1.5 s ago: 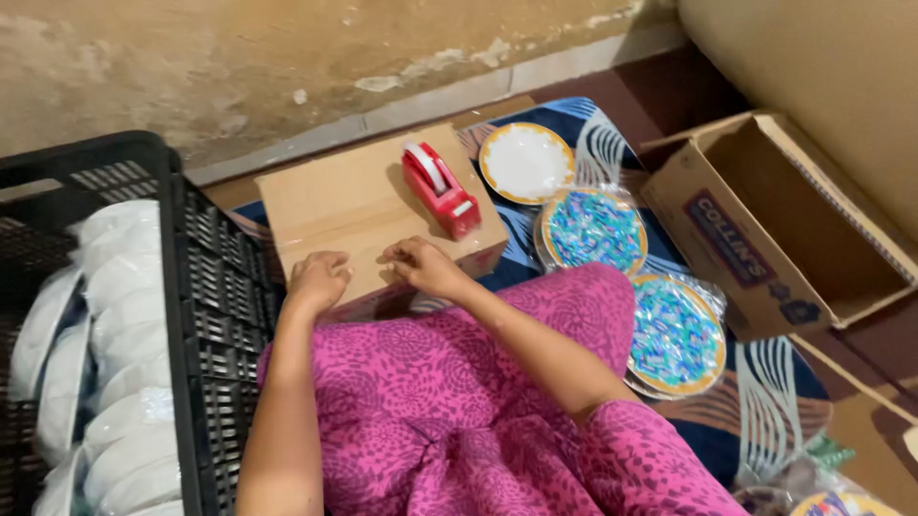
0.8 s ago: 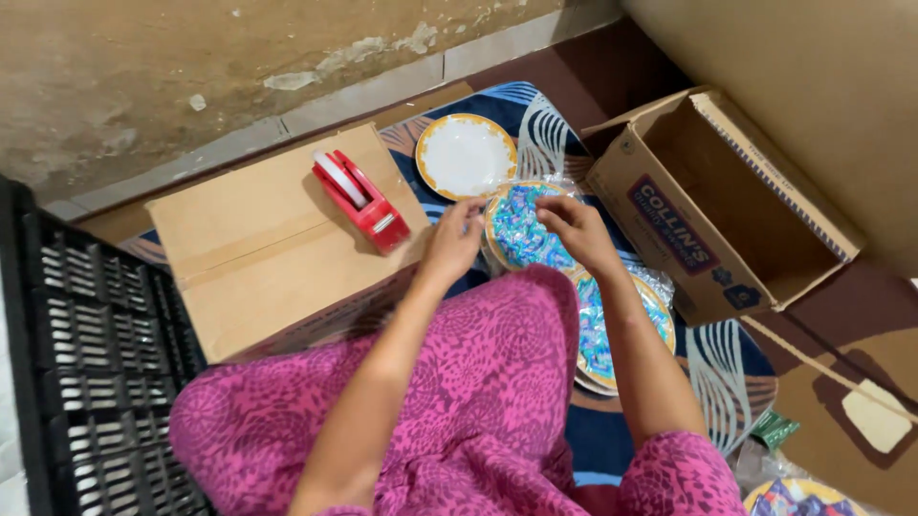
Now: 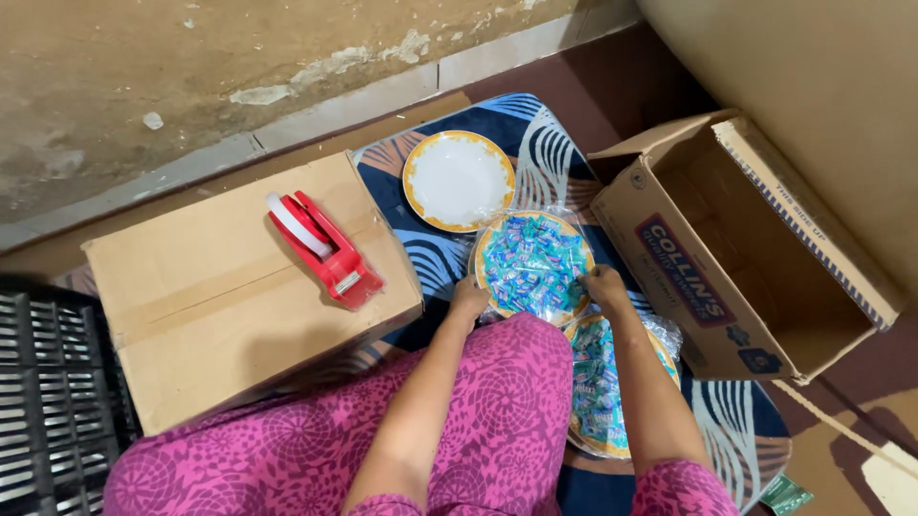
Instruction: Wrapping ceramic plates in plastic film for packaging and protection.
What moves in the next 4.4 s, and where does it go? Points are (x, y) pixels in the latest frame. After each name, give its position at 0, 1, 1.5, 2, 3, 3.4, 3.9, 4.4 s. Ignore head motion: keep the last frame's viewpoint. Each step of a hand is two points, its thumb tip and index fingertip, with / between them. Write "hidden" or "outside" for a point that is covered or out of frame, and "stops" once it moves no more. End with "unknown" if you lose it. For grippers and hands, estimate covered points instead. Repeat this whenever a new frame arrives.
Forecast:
candy-filled ceramic plate in clear plastic bag: (534, 267) (508, 238) (289, 336) outside (167, 302) (156, 318) (118, 357) (122, 358)
left hand: (495, 291)/(488, 281) (436, 268)/(415, 251) (326, 351)/(292, 273) (54, 356)/(51, 310) (41, 378)/(67, 347) (167, 341)/(149, 334) outside/(151, 500) (129, 436)/(154, 418)
right hand: (579, 279)/(583, 278) (604, 285)/(573, 262) (371, 359)/(378, 326) (10, 512)/(23, 363) (248, 277)/(259, 248) (223, 310)/(210, 297) (289, 430)/(279, 426) (257, 390)/(229, 388)

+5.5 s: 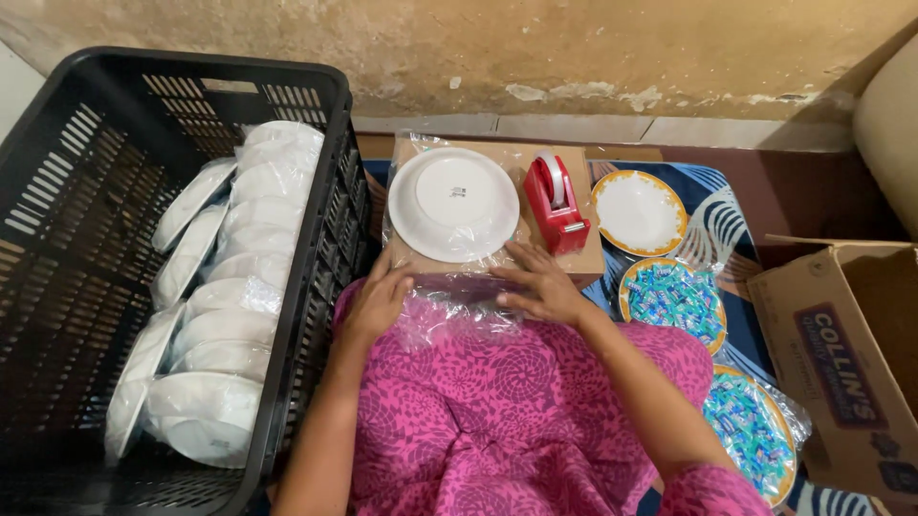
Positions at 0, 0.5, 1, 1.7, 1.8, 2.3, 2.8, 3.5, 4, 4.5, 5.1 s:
left hand: (411, 282)/(418, 266) (392, 294)/(378, 276) (385, 307)/(380, 282) (479, 239)/(491, 212) (477, 237)/(489, 210) (474, 278)/(481, 256) (470, 356)/(452, 328) (454, 335)/(471, 313) (463, 305)/(451, 305) (443, 289)/(427, 284) (427, 293)/(405, 271)
right hand: (499, 303)/(493, 273) (503, 279)/(507, 289) (522, 299)/(524, 287) (503, 294)/(499, 289) (499, 299)/(498, 296) (511, 315)/(507, 320) (509, 328)/(506, 330) (511, 276)/(486, 267) (486, 254)/(482, 247) (483, 255)/(485, 251) (478, 254)/(487, 244)

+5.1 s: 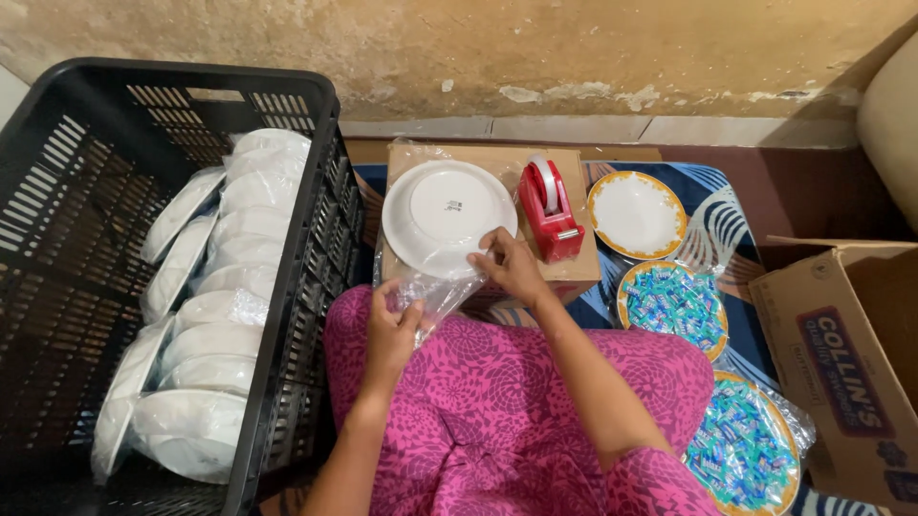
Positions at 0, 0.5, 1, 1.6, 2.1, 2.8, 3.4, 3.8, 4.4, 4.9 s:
candy-filled ceramic plate in clear plastic bag: (449, 218) (451, 216) (455, 216) (460, 222) (462, 224) stops
left hand: (419, 302)/(397, 279) (423, 295)/(390, 264) (388, 330)/(378, 284) (420, 308)/(431, 278) (437, 269)/(446, 274) (445, 240)/(457, 257) (472, 255)/(471, 255) (454, 236)/(468, 258) (466, 253)/(464, 248) (444, 265)/(453, 267)
right hand: (473, 260)/(482, 250) (454, 301)/(450, 266) (461, 283)/(449, 269) (485, 288)/(476, 281) (475, 297)/(471, 278) (503, 245)/(494, 260) (502, 232)/(498, 220) (489, 270)/(488, 258) (477, 296)/(484, 259) (488, 268)/(485, 271)

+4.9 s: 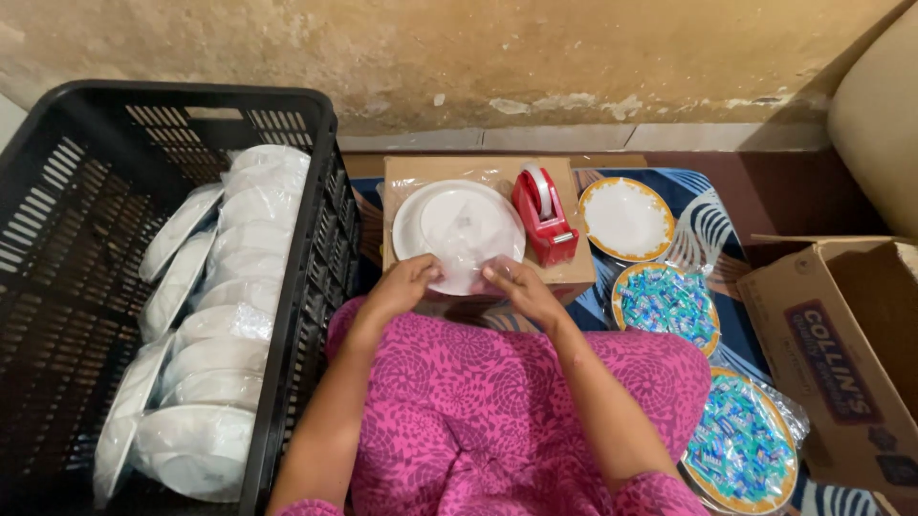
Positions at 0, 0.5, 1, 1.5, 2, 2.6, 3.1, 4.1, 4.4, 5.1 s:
left hand: (440, 271)/(449, 273) (445, 250)/(453, 260) (467, 265)/(472, 258) (470, 286)/(478, 273) (465, 289)/(482, 272) (472, 285)/(469, 268) (470, 275)/(467, 269) (482, 245)/(483, 242) (459, 252)/(448, 247) (460, 274)/(446, 283)
right hand: (484, 272)/(480, 275) (477, 279)/(474, 280) (476, 283)/(472, 285) (455, 292)/(466, 292) (476, 287)/(470, 286) (486, 293)/(505, 291) (491, 292)/(494, 269) (483, 268)/(481, 274) (488, 264)/(485, 273) (473, 280)/(472, 269)

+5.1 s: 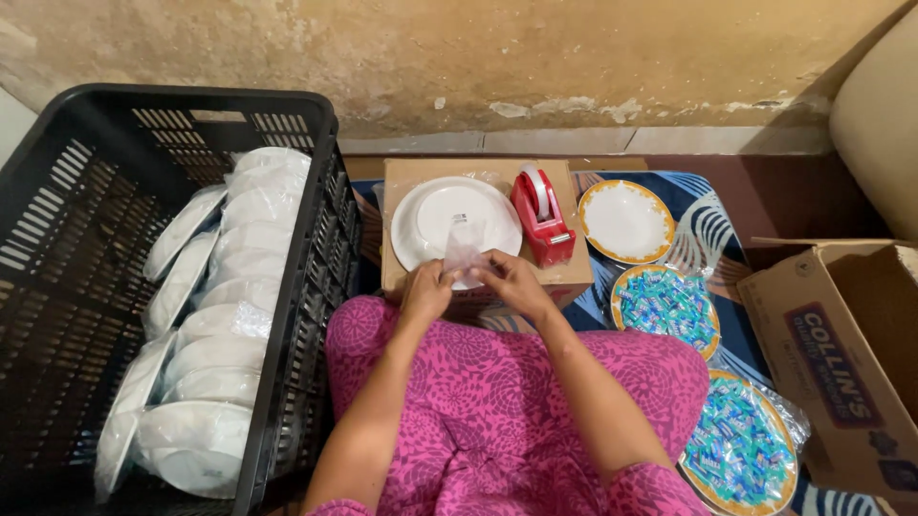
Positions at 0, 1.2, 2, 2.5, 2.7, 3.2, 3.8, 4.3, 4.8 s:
left hand: (459, 271)/(446, 281) (462, 270)/(453, 265) (462, 256)/(454, 253) (450, 237)/(458, 240) (465, 234)/(473, 227) (473, 236)/(480, 226) (476, 234)/(463, 223) (468, 252)/(474, 247) (465, 254)/(464, 241)
right hand: (472, 277)/(471, 267) (470, 263)/(480, 272) (475, 259)/(480, 263) (485, 247)/(494, 238) (490, 250)/(492, 235) (478, 238)/(474, 231) (485, 237)/(496, 224) (478, 264)/(479, 240) (486, 252)/(488, 237)

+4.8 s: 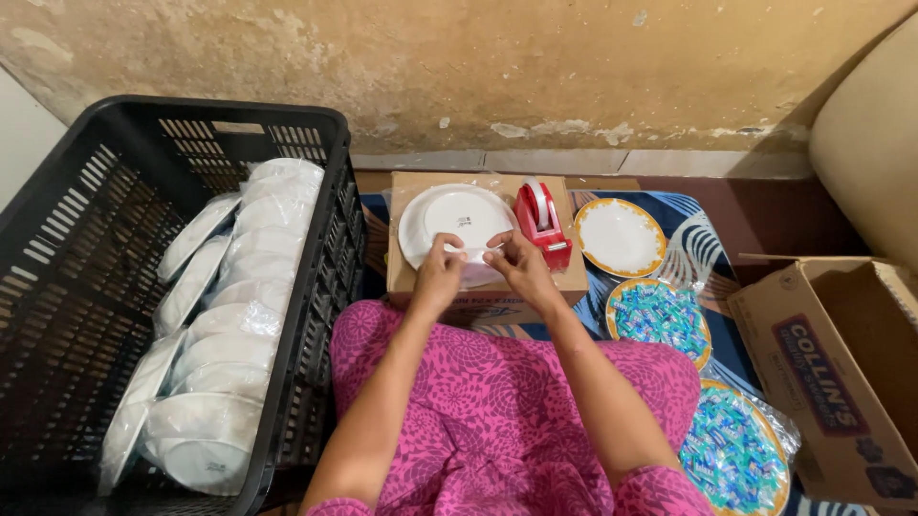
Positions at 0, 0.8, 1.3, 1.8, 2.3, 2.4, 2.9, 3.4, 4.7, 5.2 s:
left hand: (465, 259)/(464, 248) (459, 259)/(461, 253) (466, 272)/(469, 266) (457, 260)/(454, 253) (462, 272)/(463, 260) (462, 272)/(463, 261) (455, 264)/(457, 262) (465, 262)/(457, 249) stops
right hand: (484, 258)/(486, 244) (482, 269)/(482, 250) (481, 278)/(480, 255) (478, 269)/(479, 259) (475, 280)/(477, 258) (473, 279)/(475, 260) (479, 265)/(476, 257) (483, 259)/(488, 251) (564, 233)/(571, 232) (556, 240)/(558, 240)

